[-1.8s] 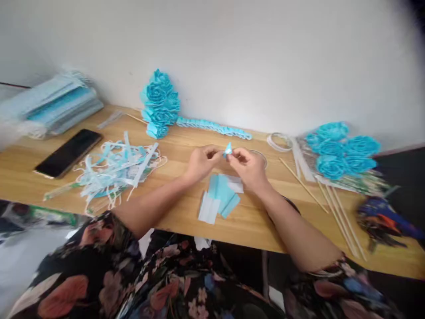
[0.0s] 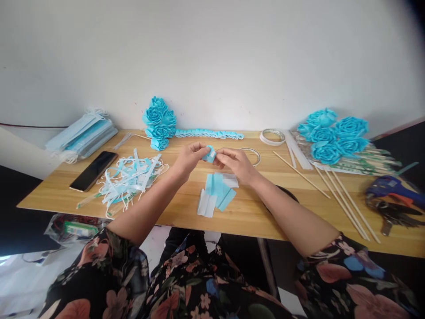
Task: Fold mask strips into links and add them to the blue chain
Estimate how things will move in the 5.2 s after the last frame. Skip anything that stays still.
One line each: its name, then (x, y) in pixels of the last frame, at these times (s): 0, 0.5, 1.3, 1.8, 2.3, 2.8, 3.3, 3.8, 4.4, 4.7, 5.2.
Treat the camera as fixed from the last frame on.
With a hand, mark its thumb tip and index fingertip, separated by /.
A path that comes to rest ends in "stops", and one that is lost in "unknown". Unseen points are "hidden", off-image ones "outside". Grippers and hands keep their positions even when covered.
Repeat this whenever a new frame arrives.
small folded blue mask link: (210, 154) (212, 158) (216, 144) (216, 145) (217, 146) (216, 146) (217, 146) (214, 146) (214, 149) (212, 149) (215, 146)
left hand: (213, 148)/(208, 154) (212, 154)/(209, 158) (215, 155)/(217, 157) (214, 153)/(215, 155) (211, 156)/(215, 158) (212, 155)/(214, 157) (213, 152)/(215, 158) (216, 152)/(210, 155) (215, 155)/(210, 162) (213, 154)/(207, 162) (209, 150)/(206, 154)
right hand: (216, 156)/(213, 162) (216, 154)/(216, 162) (222, 149)/(224, 156) (220, 153)/(222, 158) (220, 154)/(221, 158) (220, 154)/(221, 159) (220, 153)/(222, 157) (219, 151)/(221, 157) (217, 156)/(223, 162) (219, 153)/(219, 160) (220, 152)/(222, 158)

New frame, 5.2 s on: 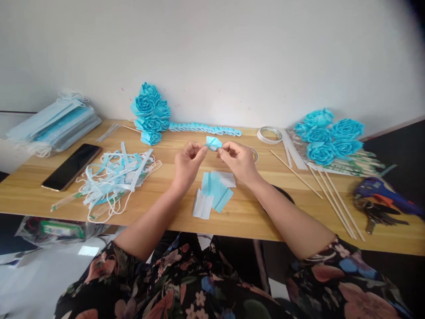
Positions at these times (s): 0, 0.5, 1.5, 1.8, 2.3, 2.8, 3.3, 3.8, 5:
small folded blue mask link: (214, 143) (215, 147) (213, 146) (212, 146) (208, 150) (205, 158) (209, 146) (271, 105) (244, 133)
left hand: (208, 147)/(203, 151) (211, 153)/(212, 154) (204, 148)/(202, 154) (139, 143)/(140, 148) (132, 153)/(134, 146) (202, 159)/(195, 164) (209, 149)/(203, 158) (225, 135)/(226, 137) (229, 137)/(231, 139)
right hand: (218, 150)/(221, 156) (217, 154)/(219, 160) (218, 153)/(220, 158) (217, 153)/(219, 158) (214, 157)/(217, 161) (212, 161)/(214, 166) (213, 154)/(215, 158) (270, 113)/(274, 119) (247, 136)/(249, 138)

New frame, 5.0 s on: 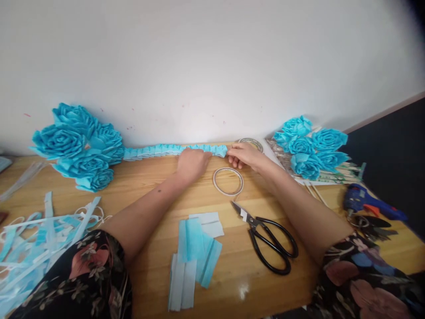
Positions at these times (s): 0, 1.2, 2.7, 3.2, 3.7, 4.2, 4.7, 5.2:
right hand: (225, 154)/(228, 157) (228, 157)/(228, 159) (228, 148)/(225, 143) (231, 145)/(228, 140) (228, 149)/(223, 147) stops

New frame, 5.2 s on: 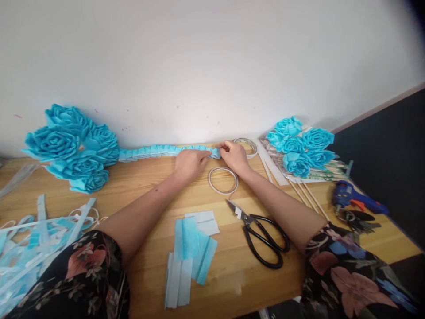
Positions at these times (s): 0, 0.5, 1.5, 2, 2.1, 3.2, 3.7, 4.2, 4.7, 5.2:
small folded blue mask link: (215, 153) (216, 153) (216, 154) (216, 152) (216, 151) (212, 167) stops
white and blue rectangular mask piece: (203, 222) (203, 222) (203, 222) (203, 222) (203, 222) (203, 222) (203, 222) (203, 222) (203, 222) (200, 194)
left hand: (203, 156)/(210, 155) (203, 159)/(211, 158) (203, 159)/(209, 160) (201, 158)/(205, 158) (201, 159)/(206, 159) (207, 159)/(204, 163) (199, 165)/(195, 174) (185, 161)/(186, 174) (207, 290)/(206, 279) (204, 285)/(210, 268)

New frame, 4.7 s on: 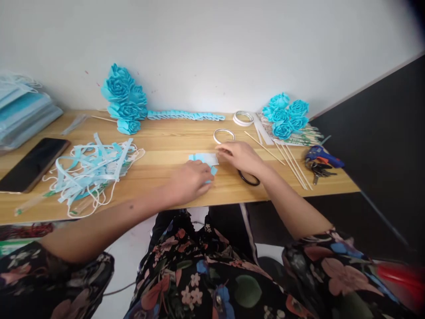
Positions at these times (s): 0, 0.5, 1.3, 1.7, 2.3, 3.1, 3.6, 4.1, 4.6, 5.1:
white and blue rectangular mask piece: (209, 159) (210, 133) (200, 124) (203, 129) (204, 133) (204, 136) (206, 139) (209, 130) (209, 132) (208, 134)
left hand: (212, 183)/(210, 184) (210, 179)/(213, 176) (200, 120)/(204, 121) (201, 128)/(209, 127) (209, 135)/(212, 133) (209, 137)/(204, 125) (206, 140)/(204, 126) (208, 133)/(206, 144) (210, 135)/(206, 144) (209, 136)/(205, 145)
right hand: (220, 153)/(215, 152) (220, 134)/(219, 136) (220, 124)/(214, 113) (215, 138)/(211, 132) (214, 135)/(215, 136) (213, 136)/(215, 138) (212, 141)/(208, 124) (212, 138)/(207, 125) (210, 139)/(205, 129) (212, 137)/(207, 128)

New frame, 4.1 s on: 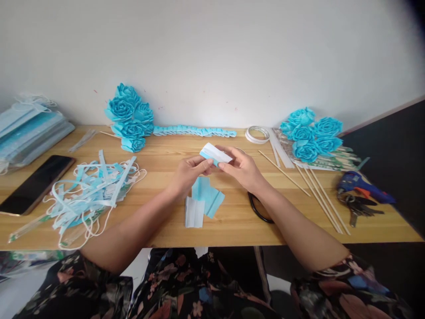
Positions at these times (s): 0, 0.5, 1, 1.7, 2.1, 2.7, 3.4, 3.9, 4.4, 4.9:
left hand: (214, 159)/(211, 170) (216, 162)/(211, 171) (215, 162)/(210, 172) (210, 157)/(207, 169) (215, 163)/(210, 173) (207, 155)/(202, 164) (212, 160)/(206, 172) (213, 162)/(207, 174) (211, 158)/(206, 170) (213, 160)/(212, 167)
right hand: (219, 164)/(214, 147) (217, 166)/(211, 152) (219, 162)/(214, 151) (216, 169)/(212, 149) (216, 169)/(212, 150) (224, 166)/(216, 149) (218, 165)/(215, 167) (218, 163)/(221, 164) (222, 168)/(217, 150) (221, 168)/(211, 166)

